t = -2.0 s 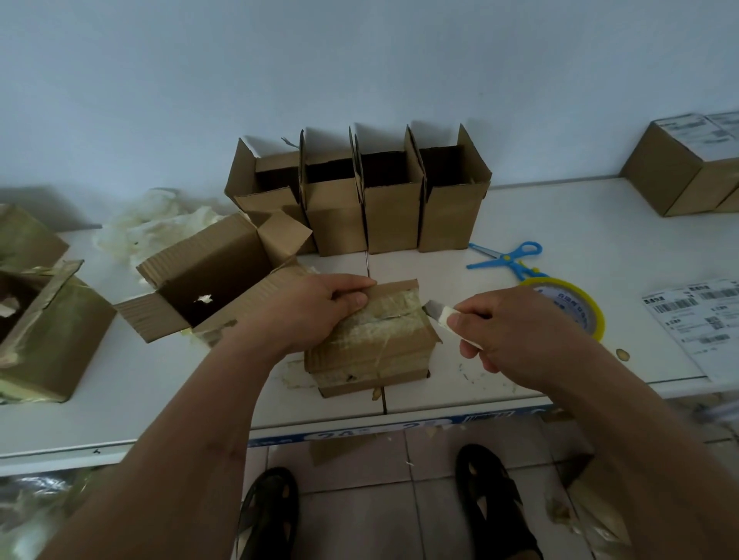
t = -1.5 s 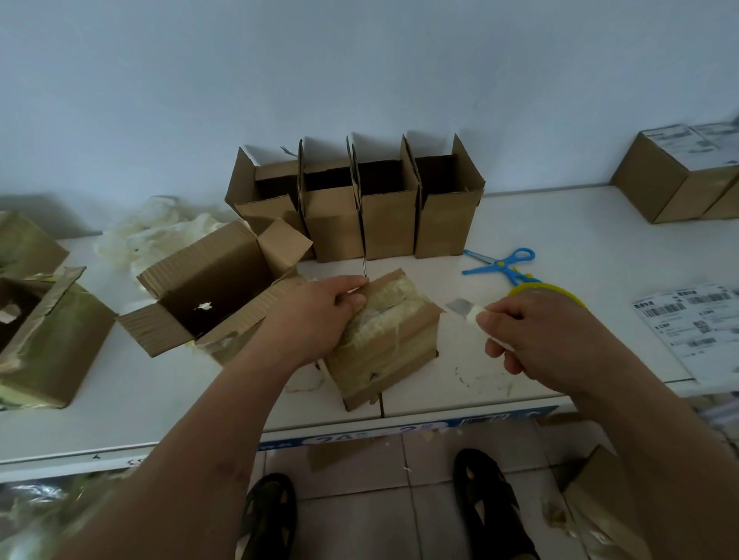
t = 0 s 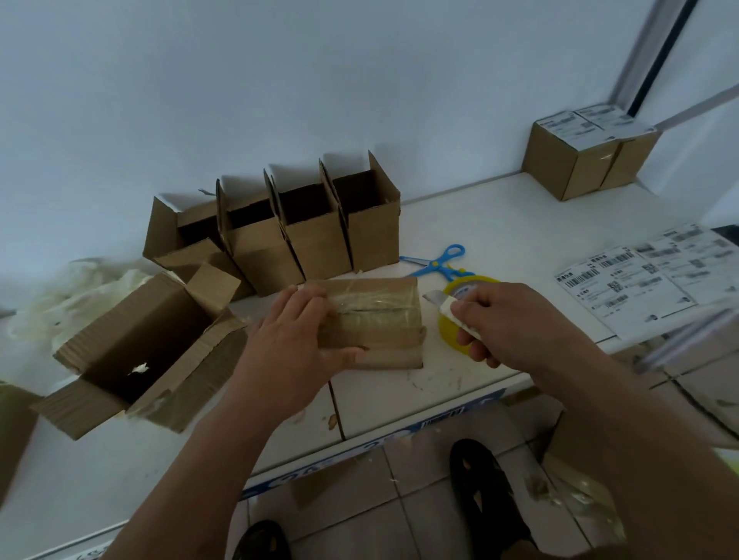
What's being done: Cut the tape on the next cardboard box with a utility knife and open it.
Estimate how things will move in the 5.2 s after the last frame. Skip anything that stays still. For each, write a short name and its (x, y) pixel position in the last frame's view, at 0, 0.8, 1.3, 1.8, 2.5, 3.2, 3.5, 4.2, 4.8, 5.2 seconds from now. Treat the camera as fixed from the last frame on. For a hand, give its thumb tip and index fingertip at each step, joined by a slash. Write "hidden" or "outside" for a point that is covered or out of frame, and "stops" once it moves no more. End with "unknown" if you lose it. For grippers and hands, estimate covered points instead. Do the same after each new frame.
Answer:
small taped cardboard box: (372, 323) (379, 335) (379, 335) (379, 335) (377, 339) (373, 345) (370, 348) stops
white utility knife: (450, 307) (452, 299) (448, 302) (447, 315) (456, 340) (373, 300) (352, 304) (353, 308) (351, 301) (348, 308)
left hand: (366, 351)/(341, 304) (355, 356)/(353, 309) (357, 354)/(353, 310) (361, 351)/(353, 310) (361, 352)/(356, 311) (326, 351)/(339, 325) (321, 347)/(341, 322) (331, 345)/(340, 321) stops
right hand: (455, 298)/(455, 320) (458, 293)/(455, 315) (451, 295)/(450, 318) (452, 312)/(456, 337) (458, 336)/(464, 361) (373, 298)/(383, 327) (346, 289)/(343, 298) (353, 294)/(352, 299) (355, 289)/(354, 295) (348, 294)/(351, 300)

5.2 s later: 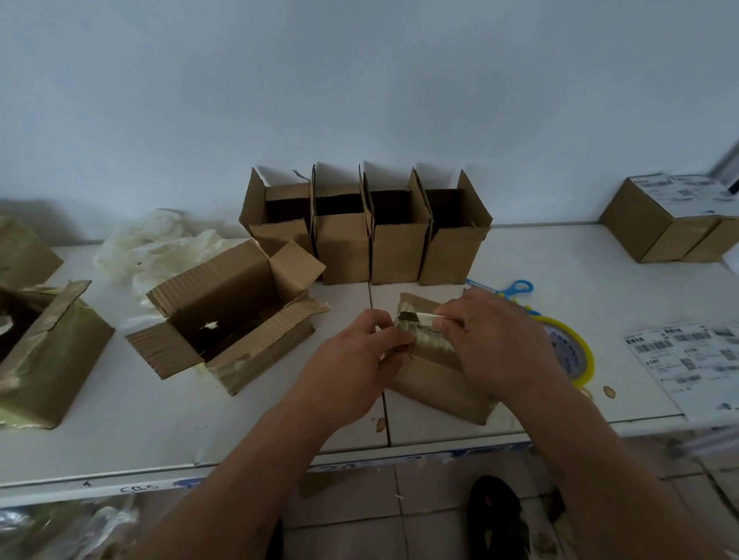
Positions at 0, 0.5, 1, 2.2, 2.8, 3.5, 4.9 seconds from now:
small taped cardboard box: (439, 364) (443, 364) (449, 360) (453, 360) (454, 357) (437, 346) (415, 355)
white utility knife: (430, 320) (470, 345) (492, 346) (545, 360) (562, 365) (510, 367) (481, 371)
left hand: (406, 351)/(415, 329) (404, 353)/(410, 334) (417, 360)/(412, 341) (425, 363)/(411, 343) (438, 344)/(415, 335) (387, 348)/(403, 329) (409, 324)/(396, 329)
right hand: (437, 307)/(431, 312) (475, 332)/(474, 349) (488, 333)/(487, 353) (544, 342)/(540, 352) (557, 355)/(552, 366) (506, 341)/(502, 339) (490, 348)/(484, 357)

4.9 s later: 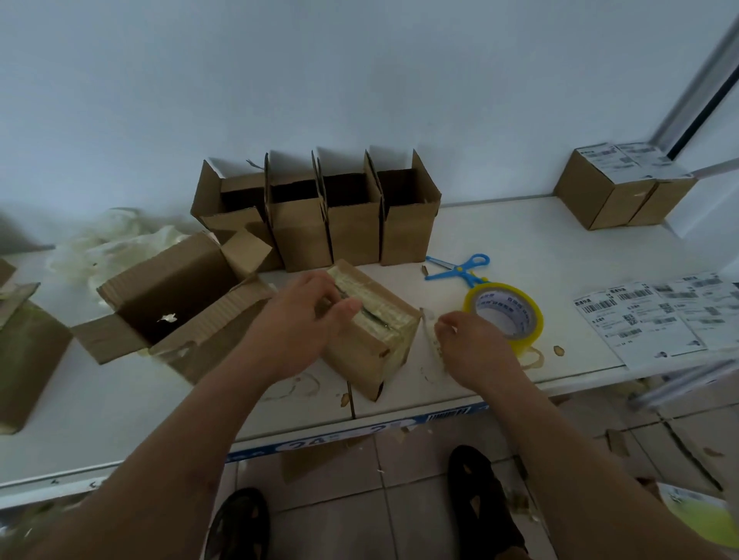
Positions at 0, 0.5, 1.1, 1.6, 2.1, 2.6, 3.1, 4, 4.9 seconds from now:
small taped cardboard box: (367, 328) (335, 326) (287, 346) (278, 353) stops
white utility knife: (433, 338) (417, 331) stops
left hand: (357, 298)/(349, 306) (322, 311)/(327, 286) (281, 299)/(263, 271) (278, 297)/(263, 285) (247, 280)/(247, 280) (259, 298)/(243, 278) (224, 300)/(208, 264) (254, 319)/(223, 289) (261, 319)/(270, 329)
right hand: (443, 318)/(440, 326) (332, 330)/(350, 294) (268, 360)/(300, 307) (265, 363)/(284, 314) (277, 332)/(289, 300) (276, 325)/(291, 300) (287, 319)/(291, 290) (330, 298)/(318, 306) (290, 315)/(312, 310)

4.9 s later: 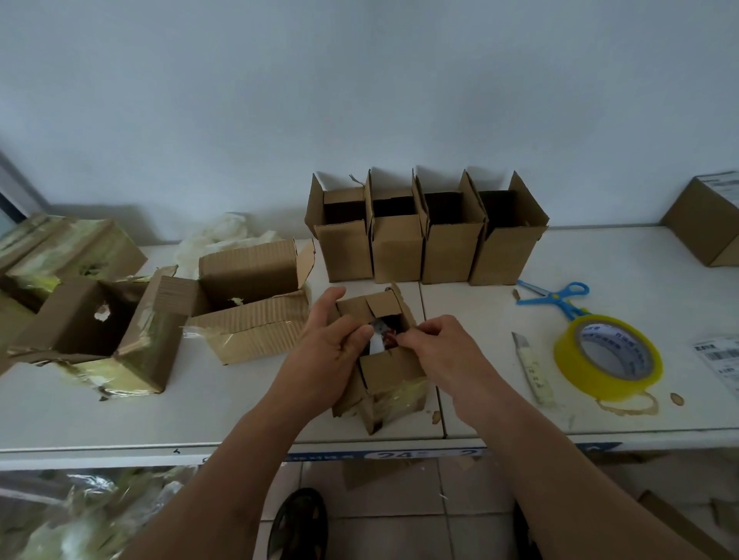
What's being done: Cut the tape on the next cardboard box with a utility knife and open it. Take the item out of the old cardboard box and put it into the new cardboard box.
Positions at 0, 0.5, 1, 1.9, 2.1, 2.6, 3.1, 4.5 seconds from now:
small taped cardboard box: (383, 360) (381, 356) (389, 360) (377, 358) (375, 360) (364, 357) (346, 349) (351, 326)
worn open cardboard box with wide flaps: (251, 300) (251, 300) (251, 300) (262, 281) (264, 288) (260, 283) (248, 278) (258, 294)
left hand: (371, 328)/(375, 338) (368, 312)/(357, 279) (376, 317)/(374, 309) (387, 286)/(377, 278) (379, 287)/(377, 301) (374, 289)/(364, 310) (361, 281)/(352, 296) (503, 220)/(491, 226)
right hand: (395, 327)/(413, 324) (407, 364)/(405, 329) (407, 403)/(418, 320) (404, 397)/(413, 318) (402, 395)/(411, 316) (392, 388)/(392, 315) (377, 374)/(375, 312) (524, 196)/(523, 223)

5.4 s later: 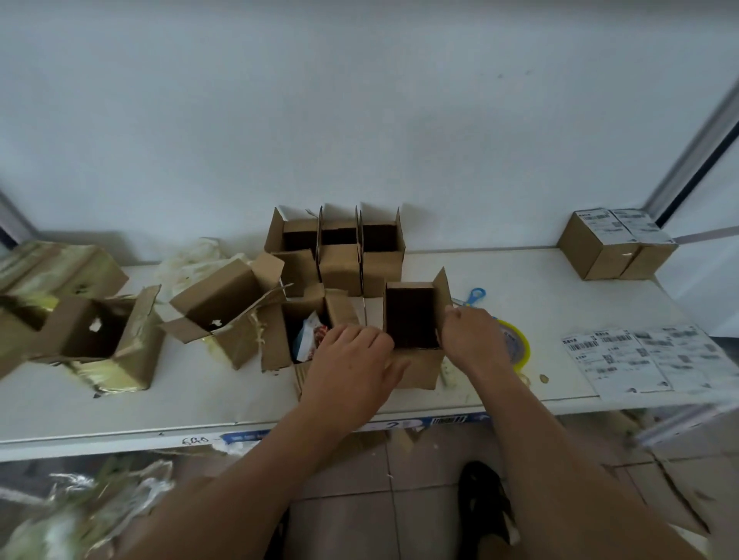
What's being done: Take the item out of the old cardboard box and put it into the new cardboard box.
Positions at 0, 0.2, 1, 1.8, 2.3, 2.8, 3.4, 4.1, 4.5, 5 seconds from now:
small taped cardboard box: (306, 333) (306, 333) (326, 343) (304, 344) (304, 341) (317, 337) stops
plain open cardboard box: (413, 333) (412, 351) (400, 350) (400, 350) (400, 350) (409, 352) (408, 355) (412, 357) (415, 348) (412, 349)
blue and white snack packet: (311, 337) (311, 337) hidden (304, 339) (345, 306) (414, 315) (410, 336) (427, 339) (421, 337) (415, 345)
left hand: (406, 354)/(385, 359) (406, 355)/(394, 338) (321, 347)/(317, 347) (304, 352)/(293, 332) (310, 343)/(296, 331) (380, 307)/(387, 293) (387, 331)/(390, 321) (387, 333)/(400, 322) (391, 338)/(398, 284) (386, 343)/(398, 282)
right hand: (461, 313)/(454, 318) (456, 328)/(451, 331) (352, 298)/(352, 302) (306, 337)/(314, 329) (352, 280)/(364, 295) (426, 292)/(435, 308) (416, 318)/(427, 317) (438, 319)/(454, 331) (424, 322)/(440, 330) (428, 333)/(442, 325)

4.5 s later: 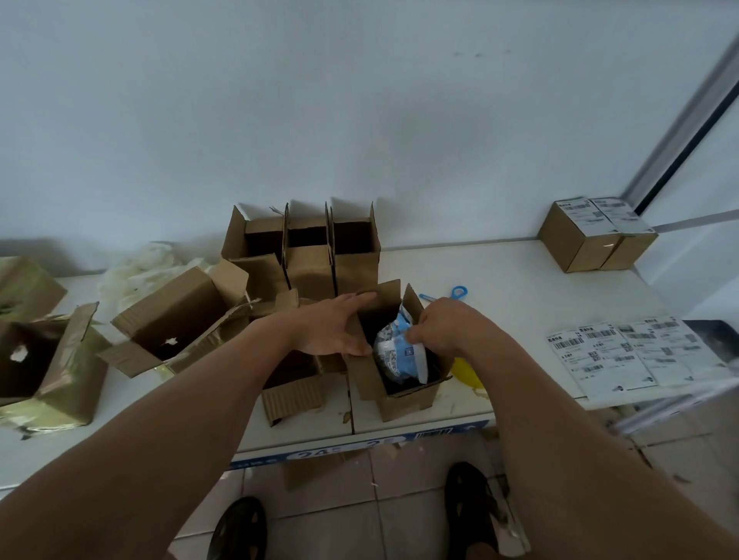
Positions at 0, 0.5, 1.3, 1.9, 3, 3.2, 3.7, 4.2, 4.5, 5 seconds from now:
small taped cardboard box: (291, 369) (291, 369) (285, 377) (251, 377) outside outside outside outside outside outside
plain open cardboard box: (396, 356) (392, 355) (396, 360) (412, 329) (412, 329) (412, 329) (412, 329) hidden hidden hidden
blue and white snack packet: (401, 349) (395, 356) (387, 358) (387, 358) (387, 358) (387, 358) hidden hidden hidden hidden
left hand: (369, 351)/(375, 289) (363, 356)/(374, 287) (336, 320)/(338, 300) (242, 382)/(242, 374) (36, 454)/(52, 440) outside outside outside outside outside
right hand: (404, 332)/(421, 338) (409, 341)/(423, 331) (369, 303)/(369, 307) (298, 346)/(315, 354) (236, 403)/(249, 419) (99, 453)/(119, 466) outside outside outside outside

